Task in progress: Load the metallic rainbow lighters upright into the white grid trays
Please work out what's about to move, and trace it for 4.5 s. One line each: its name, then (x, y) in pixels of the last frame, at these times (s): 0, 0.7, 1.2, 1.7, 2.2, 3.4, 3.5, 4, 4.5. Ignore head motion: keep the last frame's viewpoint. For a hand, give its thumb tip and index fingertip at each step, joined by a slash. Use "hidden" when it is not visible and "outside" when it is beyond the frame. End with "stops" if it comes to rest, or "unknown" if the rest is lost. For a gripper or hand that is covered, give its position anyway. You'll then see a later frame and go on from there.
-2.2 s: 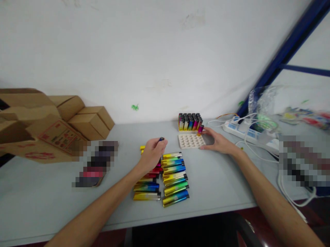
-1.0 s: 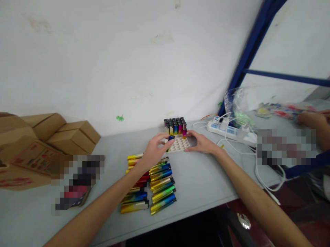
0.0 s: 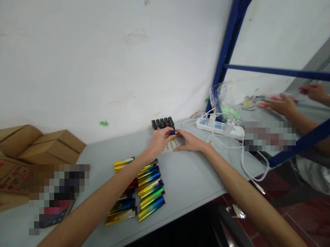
silver and gold lighter: (151, 163) (151, 163) (148, 163) (132, 153) (134, 159) (147, 152) (154, 148) (171, 135) (173, 138)
left hand: (176, 136)/(176, 131) (158, 149)/(157, 149) (153, 162)/(154, 161) (132, 146)/(138, 152) (138, 154)/(135, 165) (149, 147)/(153, 146) (157, 145)/(157, 143) (175, 135)/(172, 133) (178, 137)/(174, 137)

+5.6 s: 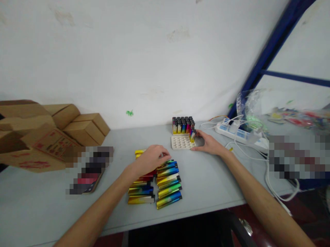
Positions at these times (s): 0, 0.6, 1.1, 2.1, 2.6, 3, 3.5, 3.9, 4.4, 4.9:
blue and gold lighter: (167, 166) (167, 166) (167, 166) (169, 158) (171, 138) (163, 145) (161, 144) (161, 146) (175, 138) (191, 134)
green and gold lighter: (166, 163) (166, 163) (166, 163) (166, 156) stops
left hand: (172, 157)/(170, 158) (129, 153)/(122, 142) (167, 162)/(168, 161) (170, 161)/(171, 158) (175, 142)/(172, 138) (167, 138)/(167, 149) (167, 143)/(163, 151) (168, 144)/(163, 153) (180, 140)/(179, 139) (196, 138)/(193, 134)

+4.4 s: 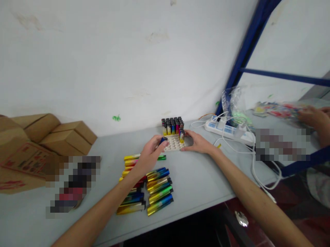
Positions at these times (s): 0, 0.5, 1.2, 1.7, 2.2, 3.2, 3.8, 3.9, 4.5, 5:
blue and gold lighter: (163, 141) (180, 135) (182, 138) stops
green and gold lighter: (159, 158) (159, 158) (159, 158) (159, 158) (160, 157) (147, 144) (145, 151) (145, 151) (147, 152) (169, 140)
left hand: (167, 142)/(168, 141) (184, 138)/(182, 134) (185, 141)/(184, 138) (175, 147)/(173, 143) (164, 159)/(164, 152) (153, 143)/(151, 149) (150, 149)/(145, 159) (150, 149)/(145, 159) (152, 150)/(146, 160) (171, 142)/(171, 140)

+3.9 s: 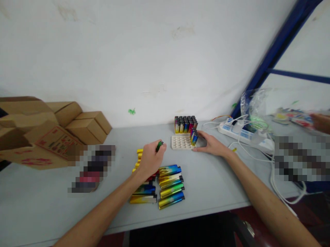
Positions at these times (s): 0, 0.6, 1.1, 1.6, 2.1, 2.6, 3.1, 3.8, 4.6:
green and gold lighter: (159, 145) (160, 147) (183, 138) (194, 139) (195, 141) stops
left hand: (165, 144)/(159, 153) (166, 145)/(160, 154) (186, 140)/(185, 137) (199, 141)/(196, 136) (200, 143)/(197, 143) (193, 145)/(189, 140) unknown

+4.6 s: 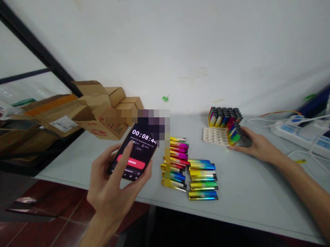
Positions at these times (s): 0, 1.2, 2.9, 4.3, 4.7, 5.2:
blue and gold lighter: (199, 163) (199, 163) (199, 163) (226, 124) (223, 126) (214, 128)
black smartphone: (137, 148) (132, 150) (135, 137) (140, 142) stops
left hand: (145, 165)/(130, 145) (143, 160)/(121, 142) (139, 145)/(129, 130) (233, 128)/(225, 119) (233, 127)/(224, 120) (226, 124)/(213, 135)

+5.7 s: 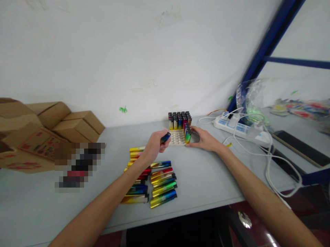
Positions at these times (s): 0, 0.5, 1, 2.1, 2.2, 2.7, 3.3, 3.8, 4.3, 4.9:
blue and gold lighter: (165, 138) (165, 138) (165, 138) (176, 130) (177, 131) stops
blue and gold lighter: (161, 165) (161, 165) (161, 165) (161, 165) (161, 165) (161, 165) (163, 164) (161, 138) (152, 148) (151, 148)
white grid tray: (178, 139) (178, 139) (178, 139) (174, 144) stops
left hand: (169, 129)/(165, 144) (168, 133)/(165, 143) (168, 133)/(165, 143) (182, 131)/(176, 129) (182, 132)/(177, 130) (182, 136)/(177, 132) (167, 166)/(169, 163) (166, 141)/(165, 140) (161, 145)/(151, 156) (159, 145)/(153, 156)

